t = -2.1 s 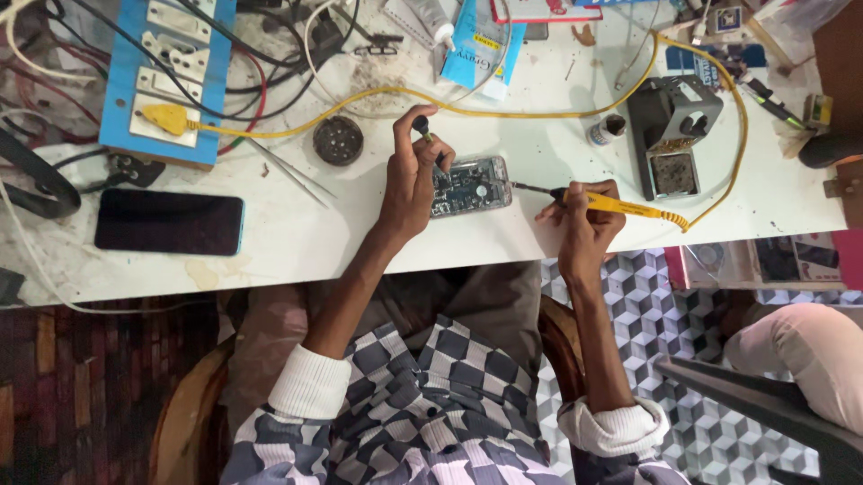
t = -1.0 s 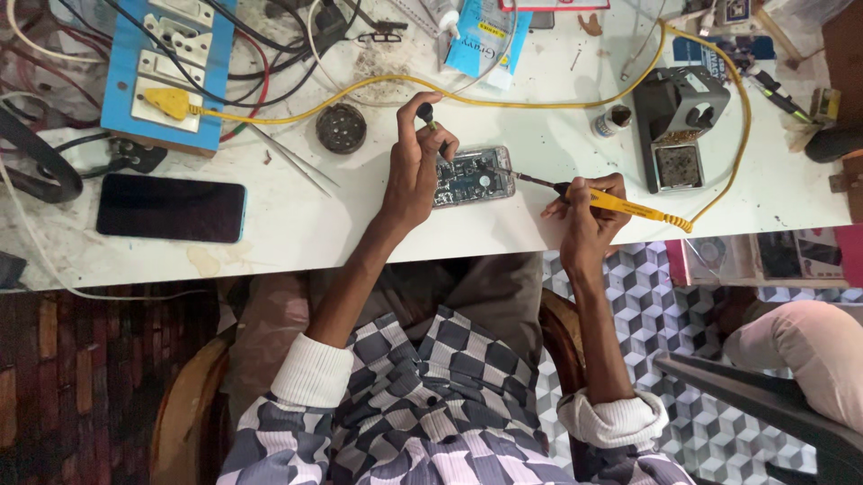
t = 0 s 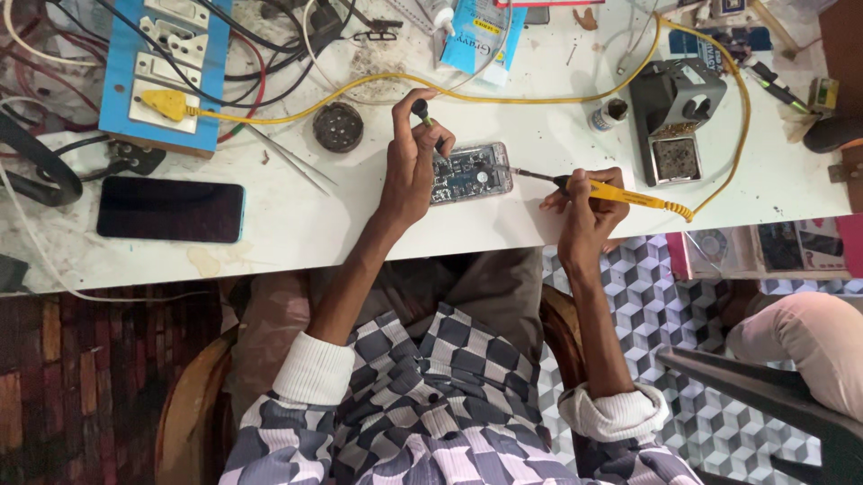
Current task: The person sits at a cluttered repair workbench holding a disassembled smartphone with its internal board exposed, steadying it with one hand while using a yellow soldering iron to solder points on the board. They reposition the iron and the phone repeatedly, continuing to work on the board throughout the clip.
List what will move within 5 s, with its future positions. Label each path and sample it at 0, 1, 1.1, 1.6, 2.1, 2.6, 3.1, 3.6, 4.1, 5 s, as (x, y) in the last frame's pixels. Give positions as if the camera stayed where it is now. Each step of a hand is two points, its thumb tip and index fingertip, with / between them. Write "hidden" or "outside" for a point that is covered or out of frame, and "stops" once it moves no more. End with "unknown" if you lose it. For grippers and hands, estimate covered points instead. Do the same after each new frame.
small black and green screwdriver: (427, 124) (430, 124) (429, 124) (426, 121) (427, 121) (433, 124) (441, 134) (435, 126) (404, 112) (428, 148)
left hand: (432, 126)/(431, 92) (435, 126)/(434, 91) (435, 125)/(434, 92) (431, 125)/(433, 90) (432, 125)/(432, 89) (438, 126)/(437, 89) (441, 132)/(440, 98) (441, 126)/(433, 92) (409, 113)/(403, 82) (428, 207)/(425, 141)
right hand: (580, 170)/(582, 180) (587, 168)/(584, 181) (586, 166)/(582, 179) (579, 167)/(574, 172) (577, 167)/(571, 172) (583, 172)/(586, 182) (586, 172)/(584, 184) (578, 174)/(578, 181) (570, 172)/(569, 182) (631, 164)/(611, 166)

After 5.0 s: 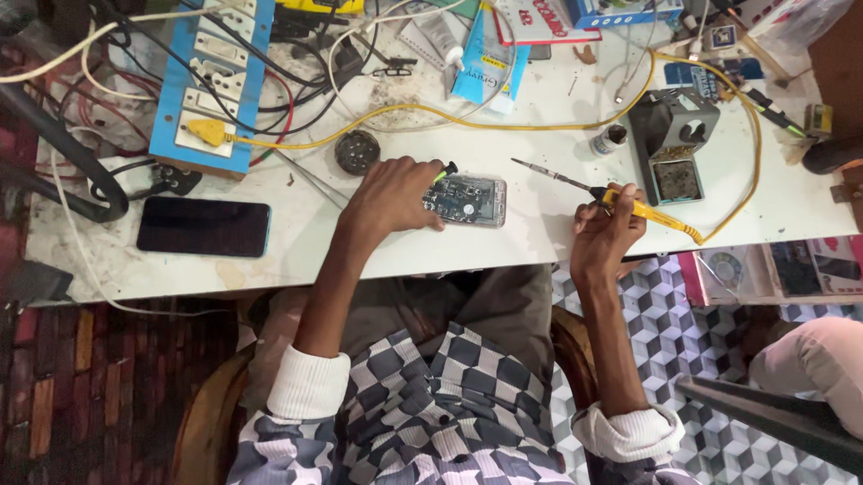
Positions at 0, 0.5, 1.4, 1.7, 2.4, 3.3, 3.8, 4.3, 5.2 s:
small black and green screwdriver: (440, 175) (438, 183) (426, 194) (422, 192) (423, 179) (424, 146) (427, 152) (447, 145) (442, 148)
left hand: (440, 230)/(437, 169) (454, 225)/(432, 173) (424, 219)/(424, 178) (428, 222)/(416, 180) (436, 191)/(422, 174) (432, 139)/(445, 149) (433, 146)/(443, 148) (455, 153)/(458, 130) (452, 159)/(440, 109)
right hand: (635, 190)/(615, 192) (638, 194)/(616, 195) (638, 191)/(618, 198) (639, 192)/(618, 199) (633, 194)/(616, 201) (618, 192)/(606, 199) (614, 190)/(604, 197) (634, 194)/(613, 189) (640, 189)/(628, 200)

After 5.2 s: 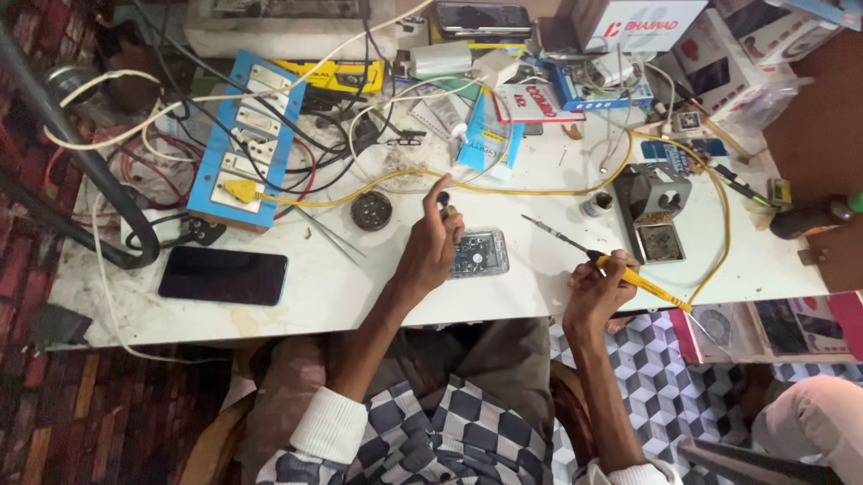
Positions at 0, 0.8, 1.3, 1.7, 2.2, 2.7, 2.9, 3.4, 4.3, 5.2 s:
yellow soldering iron: (608, 264) (599, 267) (596, 263) (597, 258) (615, 255) (703, 244) (812, 228) (606, 262) (581, 266) (570, 267)
small black and green screwdriver: (445, 210) (440, 196) (430, 205) (433, 212) (441, 222) (430, 222) (425, 217) (442, 226) (423, 216) (442, 225)
left hand: (454, 221)/(444, 176) (445, 202)/(439, 171) (437, 210)/(432, 182) (442, 216)/(438, 187) (448, 227)/(443, 199) (440, 224)/(433, 196) (434, 216)/(426, 192) (449, 227)/(444, 199) (433, 217)/(426, 193) (451, 226)/(440, 196)
right hand: (625, 251)/(615, 260) (611, 254)/(602, 263) (602, 252)/(595, 259) (610, 246)/(598, 256) (649, 252)/(614, 252) (745, 249)/(709, 263) (860, 236)/(816, 235) (636, 248)/(610, 253) (598, 252)/(588, 265) (572, 249)/(570, 262)

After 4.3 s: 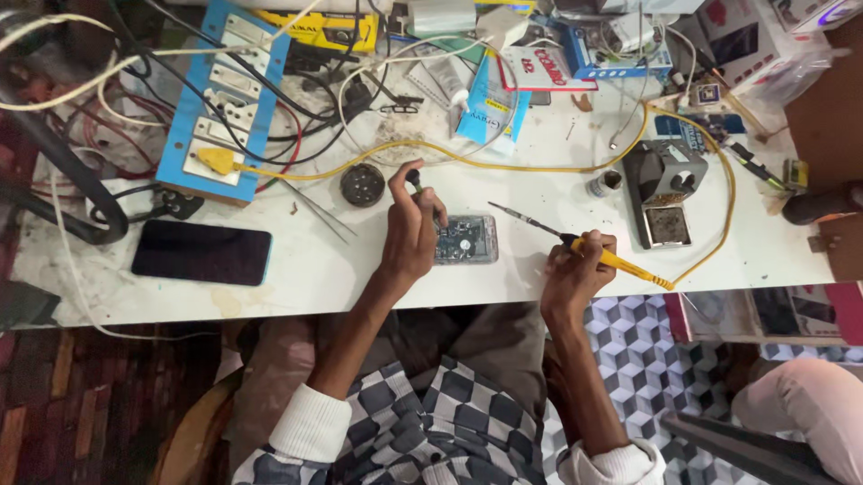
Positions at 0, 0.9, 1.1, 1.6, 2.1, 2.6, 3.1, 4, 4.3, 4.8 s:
yellow soldering iron: (583, 247) (571, 248) (569, 248) (568, 253) (571, 256) (571, 259) (571, 261) (579, 260) stops
small black and green screwdriver: (418, 190) (438, 200) (436, 193) (434, 201) (430, 198) stops
left hand: (429, 190)/(422, 165) (448, 201)/(437, 168) (445, 197)/(439, 165) (444, 206)/(444, 176) (440, 201)/(437, 174) (434, 196)/(432, 172) stops
right hand: (601, 233)/(590, 246) (574, 229)/(571, 242) (563, 231)/(562, 244) (555, 237)/(563, 249) (560, 233)/(567, 250) (562, 237)/(570, 254) (561, 239)/(567, 255) (574, 239)/(578, 257) stops

